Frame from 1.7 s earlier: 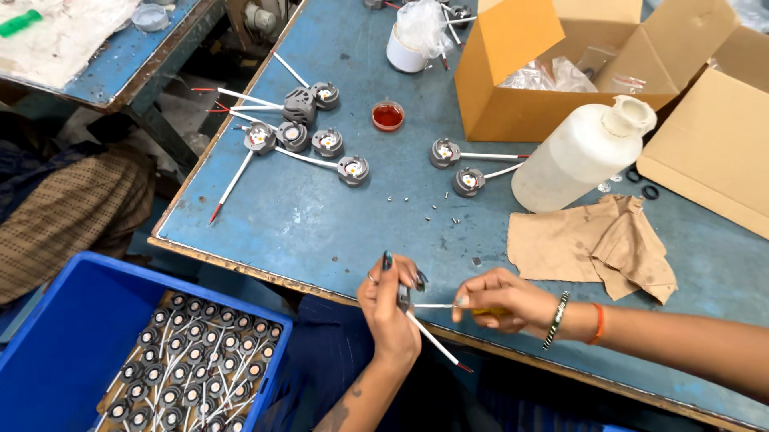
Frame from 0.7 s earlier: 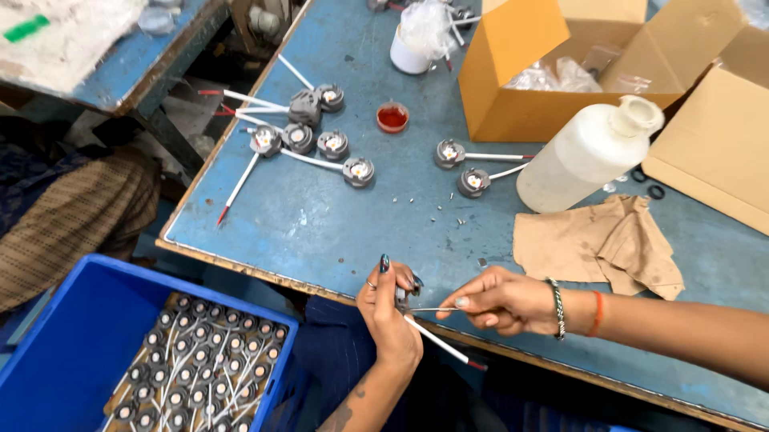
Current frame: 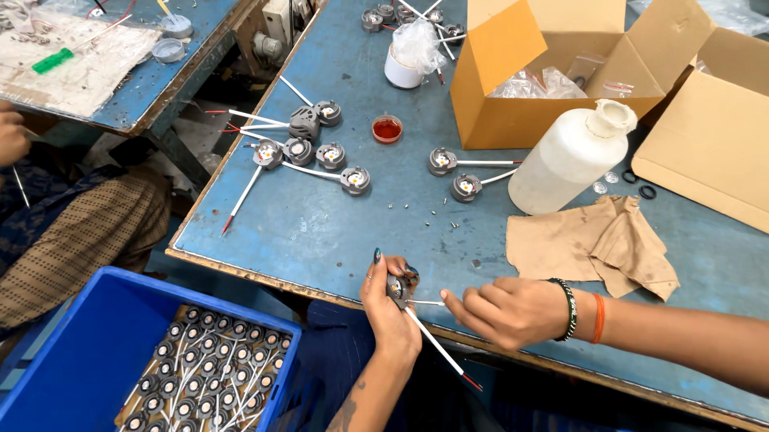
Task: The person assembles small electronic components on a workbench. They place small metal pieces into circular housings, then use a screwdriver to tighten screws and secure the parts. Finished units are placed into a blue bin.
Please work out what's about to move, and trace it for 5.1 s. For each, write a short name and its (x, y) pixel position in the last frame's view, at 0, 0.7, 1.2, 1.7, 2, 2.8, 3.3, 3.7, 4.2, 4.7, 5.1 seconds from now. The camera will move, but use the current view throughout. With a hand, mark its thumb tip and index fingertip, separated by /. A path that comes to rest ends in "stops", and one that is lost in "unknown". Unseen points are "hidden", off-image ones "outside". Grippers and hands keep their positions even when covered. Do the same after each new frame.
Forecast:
yellow-handled screwdriver: (453, 305) (457, 293) (452, 297) (457, 290) (456, 297) (453, 294) (456, 297) (447, 297) (453, 284) (450, 297) (450, 300)
right hand: (484, 309)/(448, 292) (464, 308)/(467, 292) (458, 312)/(447, 287) (463, 304)/(471, 286) (476, 310)/(455, 297) (465, 303)/(457, 296) (463, 309)/(449, 287) (465, 311)/(446, 291) (461, 300)/(453, 282) (481, 301)/(445, 283) (461, 318)/(452, 307)

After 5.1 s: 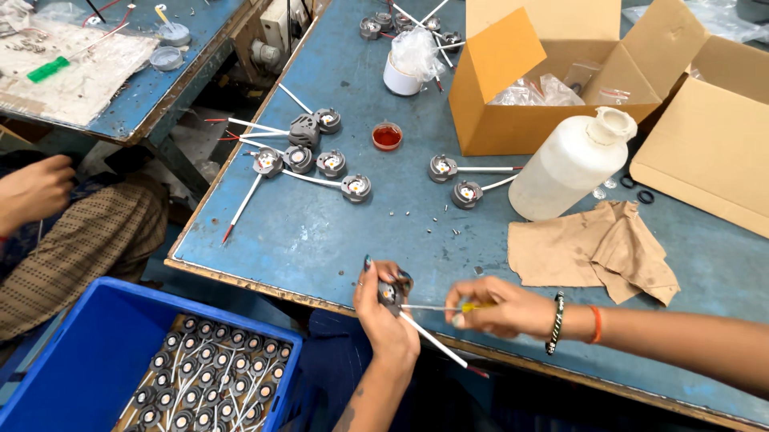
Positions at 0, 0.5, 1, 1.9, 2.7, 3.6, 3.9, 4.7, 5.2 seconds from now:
right hand: (464, 328)/(454, 316) (465, 318)/(446, 298) (469, 325)/(446, 300) (485, 318)/(447, 300) (468, 307)/(461, 299) (462, 312)/(463, 298) (483, 304)/(439, 291) (464, 315)/(465, 298) (482, 303)/(451, 286)

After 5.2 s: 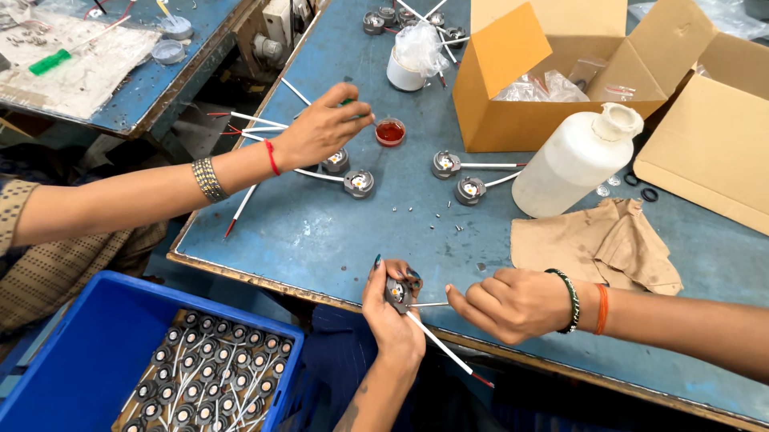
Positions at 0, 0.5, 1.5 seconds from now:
right hand: (487, 303)/(456, 285) (468, 315)/(465, 305) (477, 315)/(454, 305)

